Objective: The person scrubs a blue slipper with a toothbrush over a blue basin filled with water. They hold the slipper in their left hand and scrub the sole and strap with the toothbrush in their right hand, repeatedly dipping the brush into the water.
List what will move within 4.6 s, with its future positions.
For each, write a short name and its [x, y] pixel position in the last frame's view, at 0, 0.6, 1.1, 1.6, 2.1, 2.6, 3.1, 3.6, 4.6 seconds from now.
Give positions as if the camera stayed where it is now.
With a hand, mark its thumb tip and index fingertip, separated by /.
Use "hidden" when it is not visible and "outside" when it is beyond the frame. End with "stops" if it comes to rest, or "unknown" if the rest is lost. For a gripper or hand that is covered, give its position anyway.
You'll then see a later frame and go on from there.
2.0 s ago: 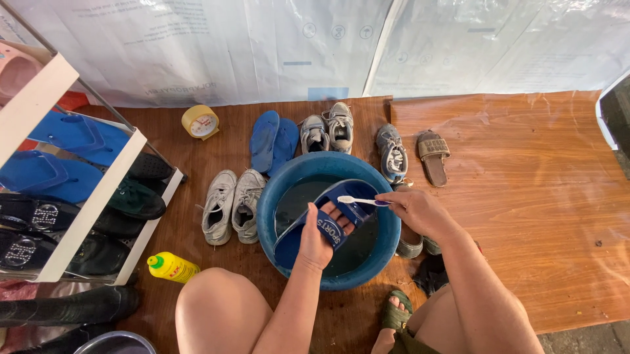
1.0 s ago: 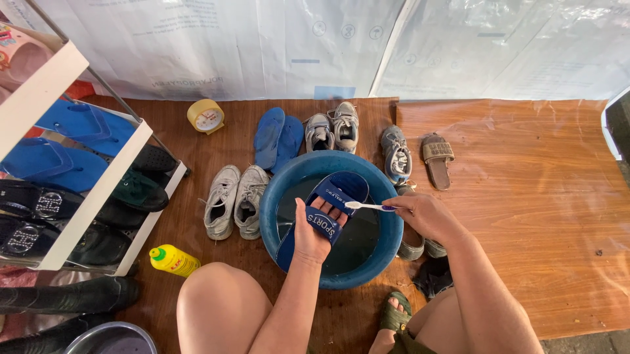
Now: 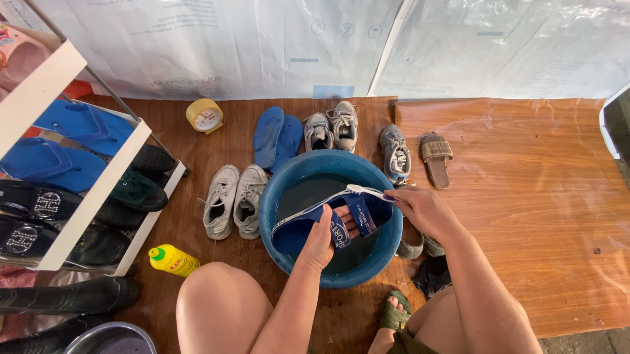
left hand: [322, 199]/[354, 206] [343, 208]/[356, 208] [350, 218]/[357, 209] [348, 214]/[353, 205] [349, 217]/[354, 208] [345, 210]/[351, 202] [334, 204]/[346, 200] [299, 193]/[329, 188] [302, 193]/[341, 187]
right hand: [398, 204]/[384, 194] [403, 200]/[388, 195] [402, 197]/[390, 194] [404, 193]/[392, 191] [391, 195]/[381, 194] [407, 194]/[396, 190] [399, 202]/[386, 194] [397, 202]/[387, 199] [397, 195]/[385, 192]

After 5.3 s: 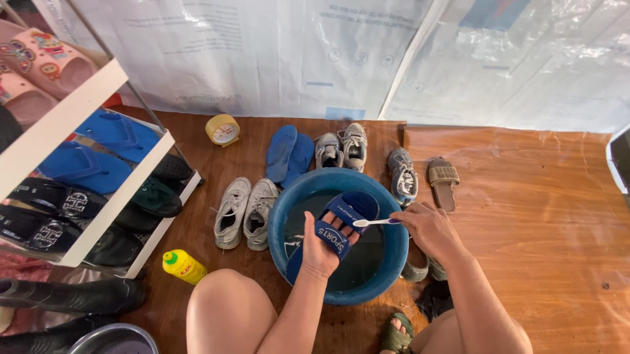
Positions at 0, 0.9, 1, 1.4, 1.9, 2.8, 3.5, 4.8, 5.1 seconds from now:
navy blue SPORTS slide slipper: [332, 234] [339, 241] [338, 240] [330, 236] [319, 242] [339, 230] stops
white and purple toothbrush: [378, 222] [354, 190] [359, 181] [380, 239] [376, 236] [368, 222] [369, 214] [389, 200] [373, 198]
left hand: [302, 209]/[337, 205] [324, 218]/[354, 214] [322, 220]/[352, 214] [302, 222]/[335, 210] [289, 227]/[318, 208] [295, 218]/[328, 200] [285, 226]/[321, 208] [300, 220]/[332, 210] [301, 219]/[331, 212]
right hand: [402, 222]/[391, 218] [379, 194]/[367, 188] [382, 190]/[373, 183] [390, 231]/[391, 235] [388, 233]/[392, 242] [385, 247]/[375, 225] [378, 242]/[376, 221] [418, 215]/[401, 202] [404, 208]/[387, 201]

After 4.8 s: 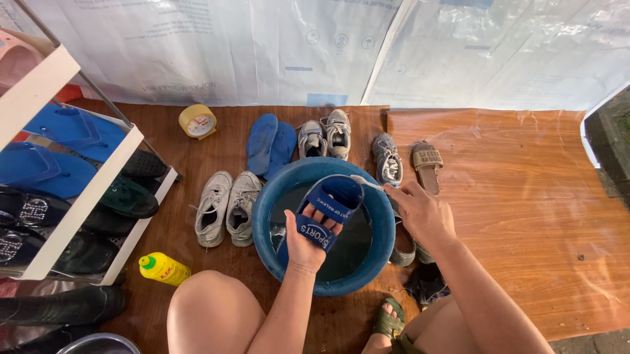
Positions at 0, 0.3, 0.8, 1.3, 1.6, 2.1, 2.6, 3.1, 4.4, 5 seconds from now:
navy blue SPORTS slide slipper: [321, 220] [319, 220] [306, 216] [314, 219] [314, 217] [316, 215] [319, 218] [316, 218] [307, 214] [319, 220]
white and purple toothbrush: [372, 185] [356, 184] [366, 200] [355, 191] [361, 204] [361, 184] [353, 206] [356, 192] [361, 216] [346, 194]
left hand: [281, 211]/[314, 198] [283, 209]/[314, 200] [273, 207]/[301, 194] [284, 207]/[312, 198] [285, 206]/[310, 198] [293, 205]/[315, 203] [298, 208]/[318, 210] [292, 205]/[314, 204] [280, 206]/[298, 204] [293, 209]/[314, 212]
right hand: [401, 199]/[384, 186] [388, 192]/[370, 186] [393, 199]/[387, 203] [386, 187]/[375, 191] [386, 201]/[379, 203] [391, 189]/[377, 188] [371, 202]/[363, 206] [382, 198]/[372, 195] [384, 209]/[370, 214] [370, 193]/[363, 194]

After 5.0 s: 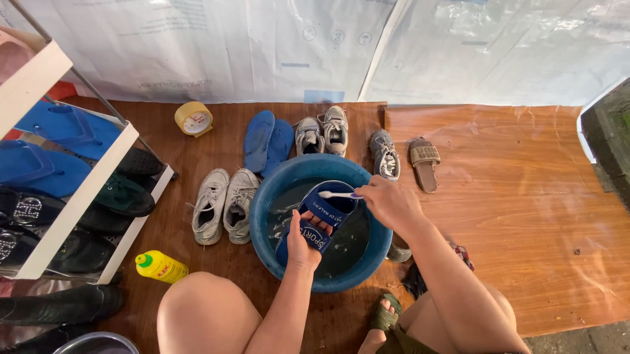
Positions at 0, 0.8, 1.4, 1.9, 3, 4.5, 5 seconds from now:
navy blue SPORTS slide slipper: [317, 220] [311, 220] [310, 218] [311, 218] [322, 218] [300, 212] [294, 208]
white and purple toothbrush: [344, 195] [351, 195] [363, 193] [346, 189] [344, 207] [364, 220] [354, 207]
left hand: [290, 209]/[311, 212] [288, 207]/[308, 209] [285, 204]/[305, 207] [286, 205]/[303, 212] [305, 207]/[309, 218] [291, 218]/[282, 212] [289, 209]/[292, 218]
right hand: [368, 193]/[360, 194] [379, 192]/[371, 195] [390, 187]/[381, 191] [375, 189]/[368, 191] [362, 206]/[359, 198] [373, 224]/[379, 227] [382, 217]/[377, 214]

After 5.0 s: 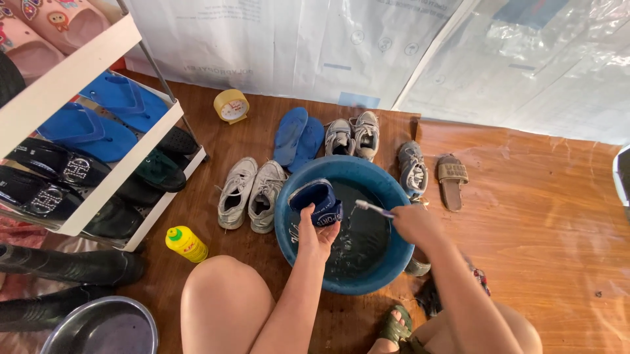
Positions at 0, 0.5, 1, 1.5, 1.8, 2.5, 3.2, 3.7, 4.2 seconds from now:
navy blue SPORTS slide slipper: [317, 203] [343, 221] [342, 223] [343, 213] [348, 206] [342, 214] [343, 214] [342, 218] [326, 219]
white and purple toothbrush: [377, 209] [371, 208] [359, 215] [371, 222] [380, 205] [397, 205] [387, 221] [382, 220] [410, 196]
left hand: [313, 203]/[314, 213] [341, 216]/[335, 227] [343, 220]/[323, 226] [352, 217]/[308, 213] [330, 210]/[331, 209] [342, 216]/[344, 209] [338, 217]/[341, 212] [341, 219]/[343, 213] [320, 213]/[322, 208]
right hand: [405, 223]/[399, 220] [403, 206]/[394, 204] [382, 215]/[378, 216] [390, 223]/[376, 206] [399, 212]/[390, 188] [423, 215]/[423, 211] [408, 225]/[412, 223] [396, 222]/[399, 221] [434, 210]/[435, 211]

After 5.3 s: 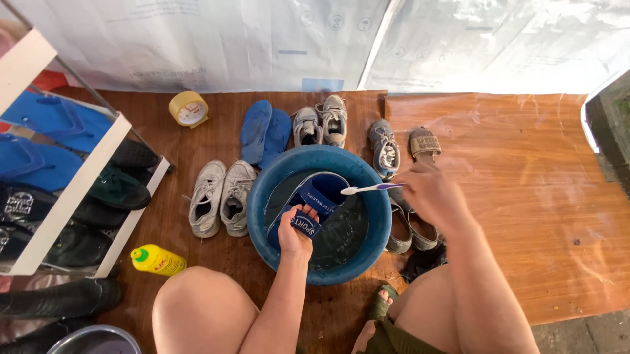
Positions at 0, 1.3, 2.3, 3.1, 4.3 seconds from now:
white and purple toothbrush: [371, 188] [357, 203] [349, 191] [355, 198] [366, 192]
right hand: [406, 191]/[398, 187] [382, 195]/[371, 196] [367, 186]/[371, 189] [377, 194]/[377, 192] [392, 189]/[394, 186]

